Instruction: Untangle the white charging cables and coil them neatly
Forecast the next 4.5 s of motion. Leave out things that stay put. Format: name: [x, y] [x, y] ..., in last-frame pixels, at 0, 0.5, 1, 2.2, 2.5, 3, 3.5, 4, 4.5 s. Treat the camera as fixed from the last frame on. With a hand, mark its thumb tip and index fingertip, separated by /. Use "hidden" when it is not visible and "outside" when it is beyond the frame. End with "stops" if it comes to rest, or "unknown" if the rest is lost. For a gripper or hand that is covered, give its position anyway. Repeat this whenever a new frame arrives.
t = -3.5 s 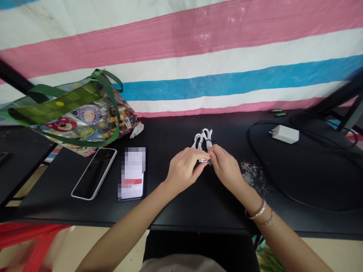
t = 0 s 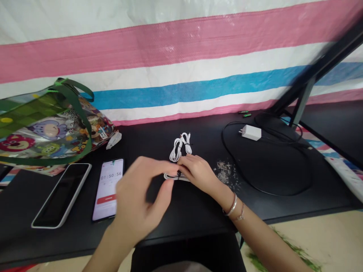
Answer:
white coiled charging cable: [176, 176] [186, 175] [171, 171] stops
white coiled charging cable: [176, 150] [176, 150] [176, 150] [178, 148] [178, 148] [176, 149] [175, 150] [175, 150] [178, 160]
white USB charging cable: [187, 144] [187, 144] [187, 144] [187, 144] [187, 144] [187, 144] [187, 144] [187, 145] [190, 152]
black twist tie: [188, 144] [188, 144] [188, 144] [188, 144] [188, 144] [188, 144] [188, 144] [188, 148] [190, 152]
left hand: [169, 175]/[173, 161] [178, 179]/[182, 173] [159, 168]/[169, 169] [174, 152]/[179, 147] [172, 152]/[178, 148] [165, 155]/[176, 146] [166, 153]/[175, 146] [167, 152]/[176, 149] [172, 153]/[179, 152]
right hand: [176, 165]/[178, 171] [188, 152]/[188, 160] [188, 152]/[188, 160] [195, 151]/[192, 154] [196, 150]/[194, 153] [205, 146]/[201, 147] [195, 153]/[187, 150] [191, 156]/[184, 153] [195, 152]/[189, 156]

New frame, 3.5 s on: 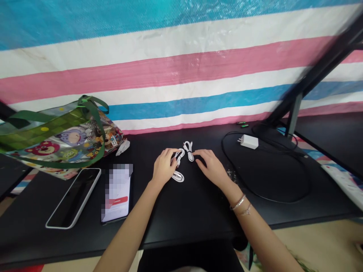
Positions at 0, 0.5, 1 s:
white coiled charging cable: [179, 156] [179, 156] [181, 166]
white USB charging cable: [189, 151] [190, 152] [192, 158]
black twist tie: [189, 152] [191, 154] [192, 159]

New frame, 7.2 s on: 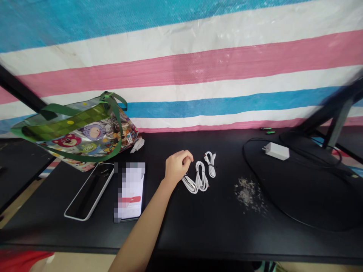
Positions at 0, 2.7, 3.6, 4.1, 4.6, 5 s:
white USB charging cable: [210, 164] [210, 164] [209, 164] [211, 163] [206, 162] [203, 159]
left hand: [184, 158]/[191, 163] [187, 160]/[195, 165] [187, 160]/[195, 164] [188, 160]/[195, 165] [200, 162]/[205, 160] [202, 165]/[205, 165]

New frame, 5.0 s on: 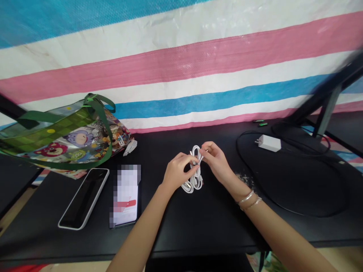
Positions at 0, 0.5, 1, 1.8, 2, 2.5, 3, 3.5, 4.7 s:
black twist tie: [197, 162] [193, 160] [194, 159] [194, 156] [194, 156] [193, 156] [193, 157] [192, 161] [198, 158]
left hand: [196, 164]/[198, 164] [188, 157]/[190, 160] [189, 155]/[188, 161] [189, 158]/[192, 158] [190, 159]/[192, 158] [187, 159]/[191, 160] [186, 160]/[189, 161] [184, 160]/[187, 162] [193, 159]/[193, 165]
right hand: [197, 150]/[203, 148] [198, 152]/[200, 148] [192, 161]/[190, 160] [196, 155]/[193, 157] [196, 156]/[193, 158] [192, 156]/[192, 159] [191, 158]/[192, 158] [191, 163]/[191, 161] [194, 157]/[197, 158]

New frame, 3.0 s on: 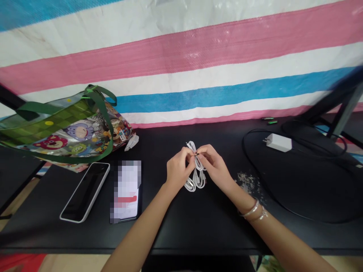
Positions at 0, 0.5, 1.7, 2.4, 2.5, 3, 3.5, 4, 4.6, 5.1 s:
white USB charging cable: [195, 155] [194, 156] [198, 151] [195, 149] [195, 148] [200, 145] [207, 154] [212, 157] [218, 158] [216, 156]
black twist tie: [197, 154] [196, 159] [203, 156] [215, 146] [208, 148] hidden hidden hidden hidden hidden
left hand: [190, 157]/[193, 158] [188, 157]/[190, 159] [197, 157]/[197, 163] [186, 153]/[189, 159] [186, 153]/[190, 158] [189, 154]/[194, 145] [194, 156]/[200, 154] [197, 158]/[202, 155] [192, 152]/[200, 162] [195, 158]/[199, 155]
right hand: [195, 156]/[196, 155] [195, 160]/[195, 158] [199, 154]/[201, 155] [218, 144]/[220, 141] [217, 143]/[218, 140] [201, 154]/[200, 139] [205, 147]/[205, 146] [211, 145]/[216, 149] [219, 143]/[223, 146] [215, 148]/[223, 146]

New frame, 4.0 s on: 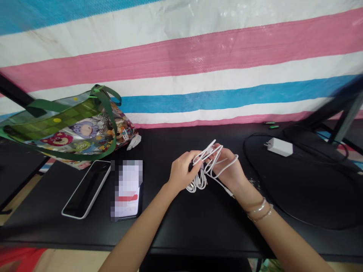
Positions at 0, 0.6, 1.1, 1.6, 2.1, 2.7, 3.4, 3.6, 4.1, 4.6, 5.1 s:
white USB charging cable: [213, 159] [219, 159] [217, 158] [218, 158] [216, 163] [212, 159] [210, 162] [207, 163] [204, 159] [207, 164] [207, 168]
left hand: [198, 160]/[204, 156] [194, 153]/[202, 163] [196, 159]/[200, 157] [191, 153]/[196, 148] [193, 156]/[191, 158] [201, 159]/[205, 153] [202, 158]/[208, 153] [201, 154]/[203, 149] [196, 148]/[193, 143] [208, 160]/[204, 153] [207, 164]/[206, 155]
right hand: [213, 147]/[217, 150] [220, 145]/[224, 148] [217, 150]/[224, 148] [216, 145]/[226, 148] [215, 153]/[220, 157] [207, 153]/[210, 148] [207, 153]/[209, 145] [206, 152]/[207, 148] [207, 150]/[213, 149] [203, 154]/[206, 152] [203, 155]/[208, 155]

